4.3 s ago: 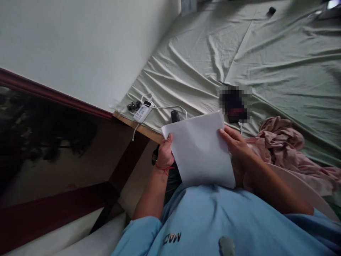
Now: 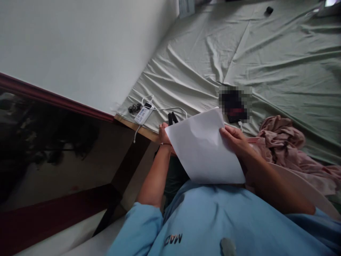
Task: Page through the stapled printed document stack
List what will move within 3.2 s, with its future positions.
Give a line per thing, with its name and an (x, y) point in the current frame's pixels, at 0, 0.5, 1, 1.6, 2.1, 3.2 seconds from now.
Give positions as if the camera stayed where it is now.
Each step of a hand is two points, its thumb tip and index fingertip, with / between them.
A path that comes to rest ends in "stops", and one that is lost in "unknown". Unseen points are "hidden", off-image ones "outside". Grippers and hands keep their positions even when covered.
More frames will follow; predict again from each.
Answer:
stapled stack of printed white papers: (204, 149) (205, 146) (200, 144) (210, 149) (209, 148) (206, 141)
right hand: (220, 130)/(217, 136) (220, 128)/(218, 134) (220, 127)/(214, 132) (229, 126)/(225, 133) (231, 123)/(225, 123) (226, 125)/(225, 124)

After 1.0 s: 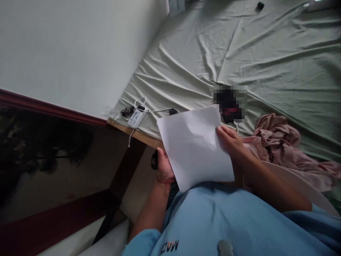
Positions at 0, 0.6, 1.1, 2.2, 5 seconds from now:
stapled stack of printed white papers: (196, 147) (206, 152) (205, 150) (202, 143) (205, 141)
left hand: (160, 146)/(180, 144) (189, 155)/(190, 149) (187, 153)/(186, 149) (188, 149)/(186, 143) unknown
right hand: (215, 128)/(210, 133) (224, 127)/(220, 134) (226, 124)/(220, 124) (221, 126)/(220, 125) (217, 133)/(215, 131)

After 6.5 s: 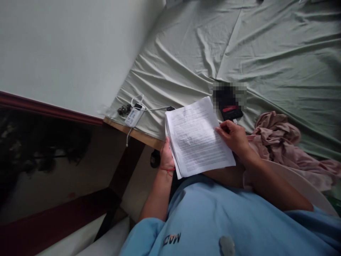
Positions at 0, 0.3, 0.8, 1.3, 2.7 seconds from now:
right hand: (216, 128)/(219, 130) (214, 130)/(217, 132) (212, 132)/(214, 133) (213, 132)/(214, 134) (178, 147)/(181, 149)

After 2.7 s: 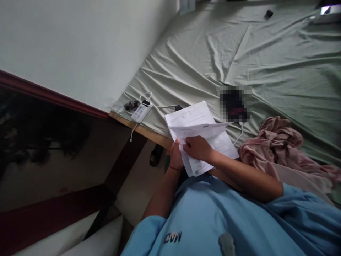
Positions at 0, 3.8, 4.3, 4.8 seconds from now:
stapled stack of printed white papers: (200, 137) (194, 131) (198, 135) (194, 136)
left hand: (178, 138)/(182, 135) (187, 148)/(183, 146) unknown
right hand: (184, 145)/(187, 147) (181, 152)/(186, 154) (183, 158)/(187, 158) (189, 152)/(181, 151)

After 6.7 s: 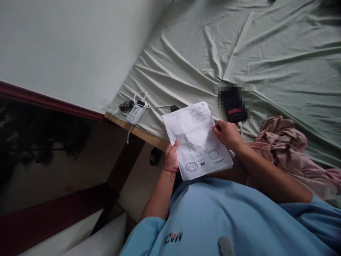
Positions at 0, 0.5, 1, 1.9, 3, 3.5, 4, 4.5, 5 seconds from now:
stapled stack of printed white papers: (197, 141) (193, 136) (194, 137) (198, 140) (202, 146) (205, 150) (207, 152) stops
left hand: (180, 140)/(180, 137) (175, 144)/(177, 138) (173, 143)/(176, 141) (179, 143)/(182, 139) (187, 148)/(191, 144) (191, 151)/(194, 147) (192, 153)/(194, 151) (192, 152)/(194, 148) (192, 152)/(194, 147)
right hand: (214, 127)/(214, 131) (210, 123)/(208, 125) (206, 133)/(204, 133) (207, 132)/(204, 131) (217, 117)/(222, 97) (211, 114)/(203, 105) (183, 121)/(179, 120) (185, 117)/(181, 115) (185, 117)/(180, 119)

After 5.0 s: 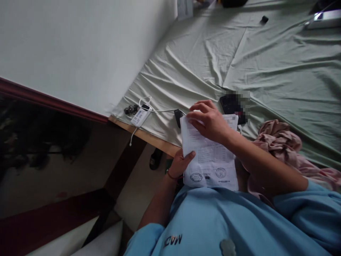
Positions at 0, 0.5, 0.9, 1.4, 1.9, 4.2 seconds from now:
left hand: (195, 152)/(196, 148) (195, 153)/(197, 148) (195, 154)/(197, 149) (195, 154)/(197, 149) (193, 151)/(195, 146) (181, 142)/(186, 139)
right hand: (190, 119)/(185, 120) (190, 119)/(187, 122) (190, 116)/(187, 120) (188, 116)/(186, 119) (186, 116)/(183, 120) (215, 137)/(214, 141)

